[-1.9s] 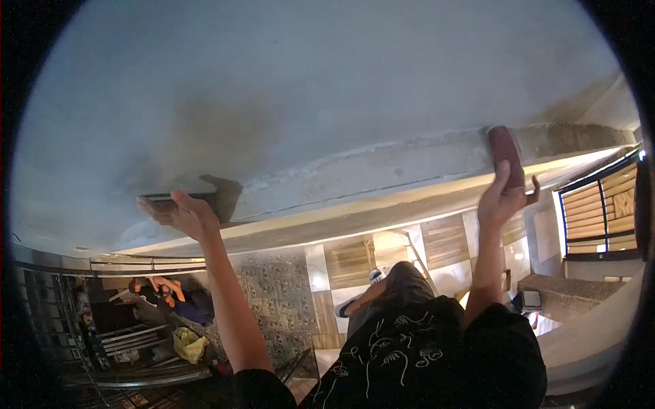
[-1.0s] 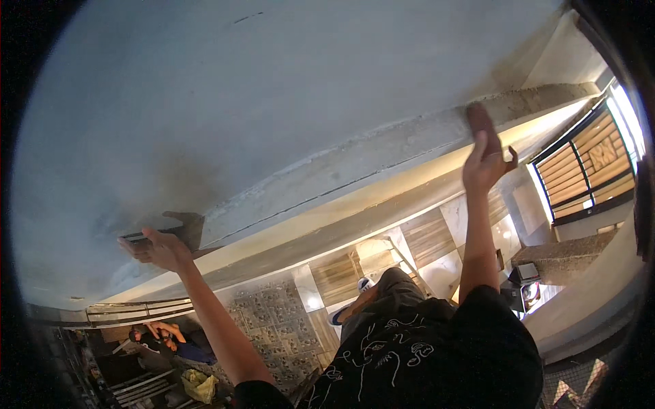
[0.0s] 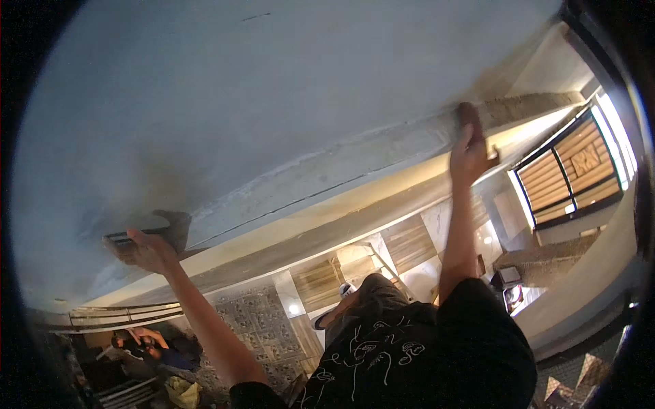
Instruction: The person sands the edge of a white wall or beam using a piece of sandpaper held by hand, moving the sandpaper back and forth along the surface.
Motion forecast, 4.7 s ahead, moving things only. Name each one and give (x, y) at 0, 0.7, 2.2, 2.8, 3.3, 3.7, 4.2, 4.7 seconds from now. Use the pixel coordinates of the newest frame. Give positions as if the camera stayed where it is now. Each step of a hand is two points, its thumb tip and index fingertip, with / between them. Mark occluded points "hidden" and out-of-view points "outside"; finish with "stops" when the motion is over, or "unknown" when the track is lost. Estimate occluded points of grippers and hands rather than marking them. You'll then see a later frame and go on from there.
folded reddish-brown sandpaper: (470, 125) (324, 183) (454, 119) (450, 121) (461, 111) (483, 109) (473, 104) (476, 108)
left hand: (128, 233)/(106, 241) (129, 234)/(105, 242) (136, 300)/(129, 218) (267, 146)/(191, 158) (260, 148)/(184, 164) (273, 132)/(193, 150) (279, 130)/(197, 146) unknown
right hand: (466, 126)/(469, 115) (329, 197)/(321, 178) (446, 125)/(452, 110) (444, 128)/(444, 115) (458, 116)/(463, 107) (478, 106)/(474, 98) (462, 97)/(460, 104) (466, 110)/(473, 95)

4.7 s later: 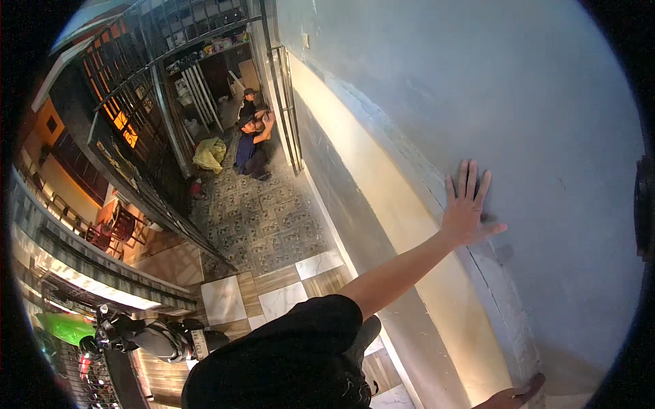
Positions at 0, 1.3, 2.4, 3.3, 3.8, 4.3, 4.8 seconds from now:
folded reddish-brown sandpaper: (532, 387) (530, 363) (530, 370) (515, 340) (525, 360) (528, 381) (530, 397)
right hand: (530, 379)/(543, 380) (520, 362)/(532, 362) (526, 364)/(538, 367) (505, 343)/(517, 350) (513, 368)/(517, 376) (517, 386)/(524, 386) (515, 398)/(527, 398)

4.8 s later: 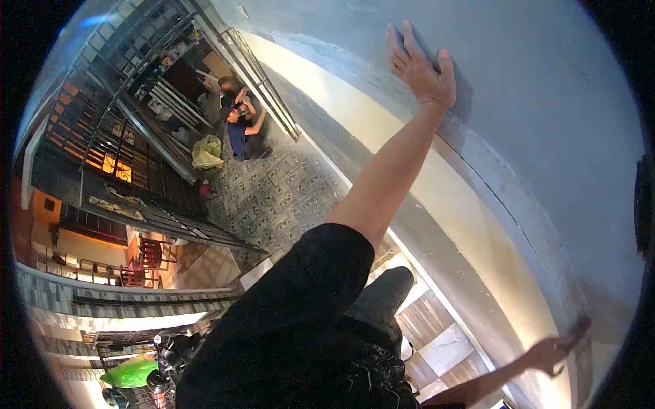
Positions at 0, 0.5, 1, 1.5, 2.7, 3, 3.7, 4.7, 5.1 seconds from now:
folded reddish-brown sandpaper: (575, 334) (539, 304) (509, 229) (523, 232) (548, 258) (506, 201) (490, 188) (574, 325) (575, 320)
left hand: (445, 50)/(402, 24) (435, 48)/(398, 28) (415, 44)/(379, 21) (417, 41)/(377, 21) (410, 40)/(371, 24) (421, 41)/(382, 23) (416, 45)/(377, 25) (411, 35)/(373, 18) (406, 30)/(370, 18)
right hand: (560, 336)/(572, 336) (534, 315)/(537, 305) (497, 240)/(512, 222) (508, 243)/(524, 231) (541, 268)/(550, 255) (493, 208)/(514, 188) (480, 201)/(499, 182) (568, 324)/(579, 322) (567, 318)/(580, 315)

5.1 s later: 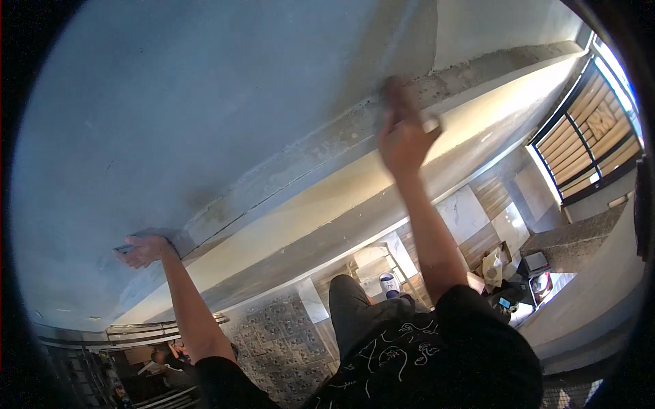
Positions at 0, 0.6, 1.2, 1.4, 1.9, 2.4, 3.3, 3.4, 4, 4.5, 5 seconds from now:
folded reddish-brown sandpaper: (401, 100) (385, 102) (359, 131) (464, 82) (453, 90) (423, 100) (289, 169) (366, 124) (452, 91) (419, 106) (256, 191)
left hand: (123, 236)/(115, 252) (121, 242)/(113, 259) (125, 241)/(118, 255) (127, 238)/(118, 251) (129, 240)/(117, 253) (131, 239)/(117, 252) (151, 248)/(132, 265) stops
right hand: (396, 113)/(396, 93) (388, 116)/(386, 95) (375, 140)/(360, 115) (457, 90)/(455, 73) (453, 104)/(452, 96) (422, 116)/(419, 98) (298, 185)/(287, 168) (372, 140)/(367, 123) (444, 102)/(442, 90) (406, 124)/(405, 108) (270, 202)/(254, 183)

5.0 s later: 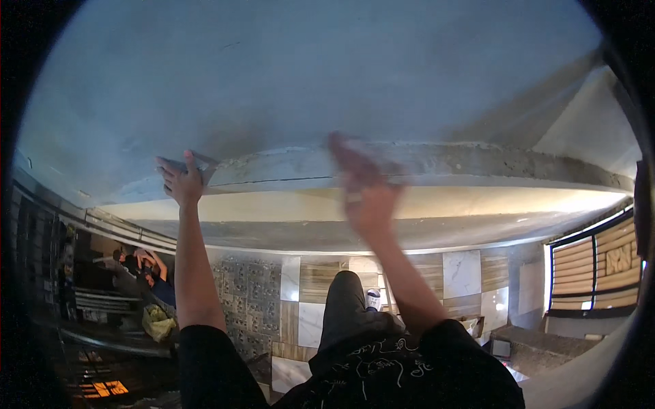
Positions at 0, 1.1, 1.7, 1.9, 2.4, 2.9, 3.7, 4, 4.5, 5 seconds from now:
folded reddish-brown sandpaper: (349, 158) (356, 159) (290, 170) (461, 170) (429, 153) (349, 158) (369, 161) (300, 161) (255, 175) (557, 215)
right hand: (355, 176)/(352, 151) (358, 176)/(363, 161) (294, 188)/(284, 160) (452, 181)/(464, 169) (436, 173)/(437, 156) (353, 176)/(351, 156) (363, 178)/(365, 154) (308, 180)/(304, 157) (258, 191)/(248, 171) (555, 221)/(556, 222)

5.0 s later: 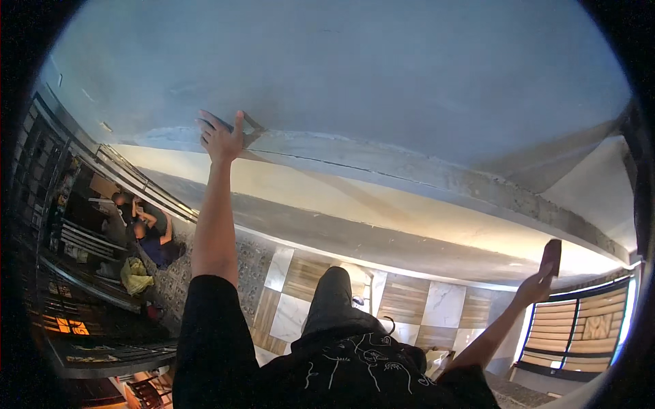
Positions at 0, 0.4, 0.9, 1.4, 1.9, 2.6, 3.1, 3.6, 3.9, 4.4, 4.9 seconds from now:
folded reddish-brown sandpaper: (551, 259) (535, 245) (545, 285) (526, 307) (519, 322) (523, 322) (522, 336) (515, 334) (514, 338) (507, 328) (501, 354)
left hand: (240, 113)/(199, 113) (317, 137)/(273, 126) (389, 164)/(346, 134) (521, 273)/(523, 220) (527, 280)/(516, 240) (537, 287)/(528, 240) (403, 168)/(358, 132) (481, 216)/(461, 165) (351, 150)/(317, 136) (527, 251)/(505, 193) (473, 198)/(428, 158)
right hand: (548, 264)/(549, 265) (531, 252)/(530, 250) (538, 301)/(538, 294) (526, 321)/(527, 312) (517, 336)/(522, 330) (522, 334)/(523, 328) (521, 346)/(522, 343) (520, 344)/(519, 337) (518, 350)/(516, 345) (506, 339)/(506, 337) (500, 362)/(499, 361)

